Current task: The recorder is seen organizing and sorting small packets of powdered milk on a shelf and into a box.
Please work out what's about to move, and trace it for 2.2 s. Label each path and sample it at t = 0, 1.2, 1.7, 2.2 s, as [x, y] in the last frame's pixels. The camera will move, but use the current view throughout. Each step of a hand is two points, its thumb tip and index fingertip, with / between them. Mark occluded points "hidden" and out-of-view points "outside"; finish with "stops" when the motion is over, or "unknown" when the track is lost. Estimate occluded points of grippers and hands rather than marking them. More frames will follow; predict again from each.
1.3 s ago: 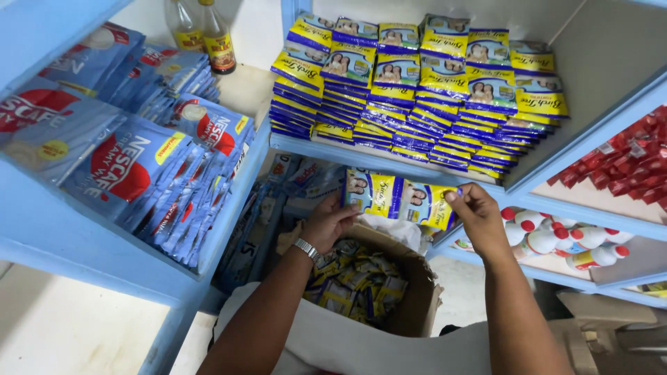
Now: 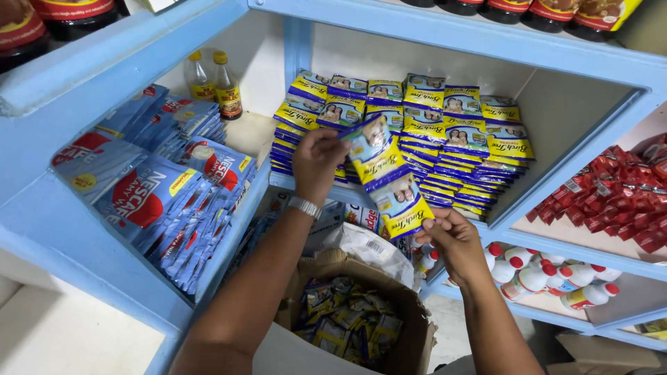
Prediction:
yellow Birch Tree twin milk sachet: [387, 178] [385, 116] stops
left hand: [346, 145]/[337, 133] [372, 83]/[379, 82] [382, 131]/[379, 123] [379, 138]/[380, 124]
right hand: [426, 224]/[422, 213] [394, 157]/[397, 150] [398, 150]/[401, 144] [402, 147]/[405, 141]

